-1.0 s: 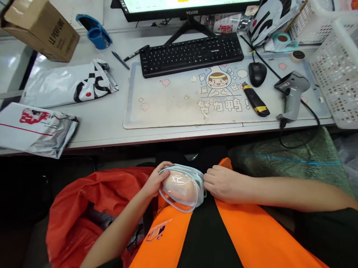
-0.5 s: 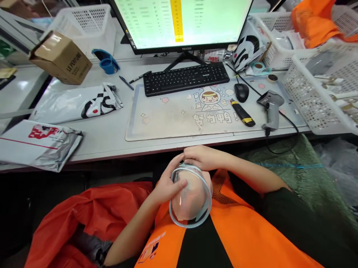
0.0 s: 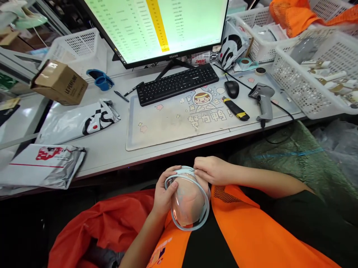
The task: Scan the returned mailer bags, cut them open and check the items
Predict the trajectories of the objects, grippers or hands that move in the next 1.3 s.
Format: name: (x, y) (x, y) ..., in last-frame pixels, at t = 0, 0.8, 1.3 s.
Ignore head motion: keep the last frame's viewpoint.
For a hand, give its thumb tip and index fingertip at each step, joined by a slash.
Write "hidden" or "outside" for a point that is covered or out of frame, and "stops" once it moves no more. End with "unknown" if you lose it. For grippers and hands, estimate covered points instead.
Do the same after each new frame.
left hand: (177, 181)/(176, 176) (176, 185)/(177, 175) (183, 178)/(185, 171)
right hand: (195, 173)/(197, 174) (191, 179)/(189, 164) (191, 169)/(189, 167)

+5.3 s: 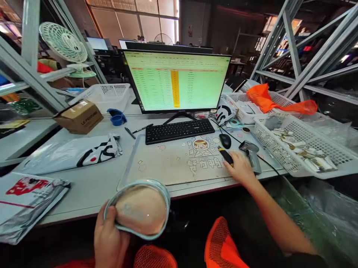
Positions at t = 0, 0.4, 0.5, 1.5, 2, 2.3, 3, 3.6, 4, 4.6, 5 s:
clear zip pouch with light blue trim: hidden (166, 177) (174, 175) (177, 176) stops
black and yellow utility knife: (226, 156) (211, 159) stops
right hand: (225, 164)/(226, 157) (214, 150)/(214, 145) (216, 140)/(219, 136) (219, 140)/(221, 136) stops

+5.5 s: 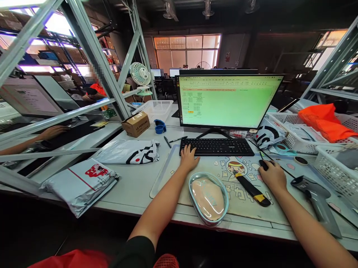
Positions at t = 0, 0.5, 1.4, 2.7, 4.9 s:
black computer mouse: (264, 165) (265, 164) (266, 165) (272, 169) (272, 169)
grey barcode scanner: (315, 199) (315, 199) (315, 199) (315, 199) outside
white mailer bag with red and black print: (82, 185) (82, 185) (82, 185) hidden (192, 198)
left hand: (198, 157)/(195, 148) (202, 157)/(198, 148) (206, 172)/(204, 170) (225, 170)/(222, 173) (174, 206)/(177, 205)

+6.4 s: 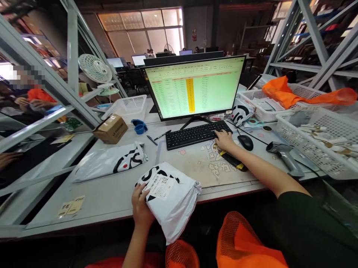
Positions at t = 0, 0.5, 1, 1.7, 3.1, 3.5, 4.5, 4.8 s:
black and yellow utility knife: (232, 160) (228, 158) (242, 163) (229, 187) (256, 159) stops
white mailer bag with red and black print: (169, 198) (172, 173) (195, 171) (212, 173) (217, 172) (214, 169) (218, 185) (206, 185)
left hand: (151, 195)/(149, 191) (156, 192)/(147, 182) (181, 165)/(180, 161) (199, 182)/(194, 170) (204, 170)/(203, 175) (202, 168)/(203, 173) (209, 189)/(197, 191) (172, 183)/(162, 194)
right hand: (215, 138)/(215, 131) (222, 157)/(223, 149) (242, 168)/(238, 158) (239, 195)/(229, 184) (239, 164)/(234, 157) (213, 181)/(209, 175) (236, 184)/(240, 186) (241, 181)/(243, 185)

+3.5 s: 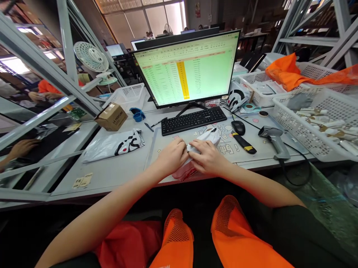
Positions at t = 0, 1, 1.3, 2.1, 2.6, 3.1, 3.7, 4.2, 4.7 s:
white mailer bag with red and black print: (196, 150) (195, 163) (188, 164) (170, 165) (173, 164) (175, 165) (296, 180) outside hidden
pale blue beauty product box: hidden (197, 160) (197, 158) (182, 165) (182, 169) (220, 117) (197, 144) (211, 144) (202, 143)
left hand: (184, 149)/(185, 154) (185, 166)/(177, 168) (157, 162)/(148, 170) (178, 189)/(178, 196) (172, 185)/(172, 192) (155, 177)/(154, 183) unknown
right hand: (193, 161)/(191, 156) (212, 163)/(216, 164) (220, 162)/(224, 165) (186, 183)/(177, 174) (190, 177)/(182, 154) (239, 108)/(225, 107) (199, 178)/(200, 149) outside (348, 155)/(341, 152)

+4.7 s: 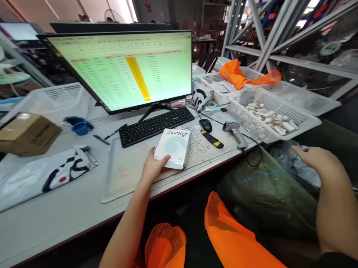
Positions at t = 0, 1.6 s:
grey barcode scanner: (235, 132) (205, 150)
pale blue beauty product box: (173, 147) (150, 175)
left hand: (170, 154)/(157, 146) (129, 193)/(143, 190)
right hand: (283, 138)/(279, 136) (214, 162)/(210, 159)

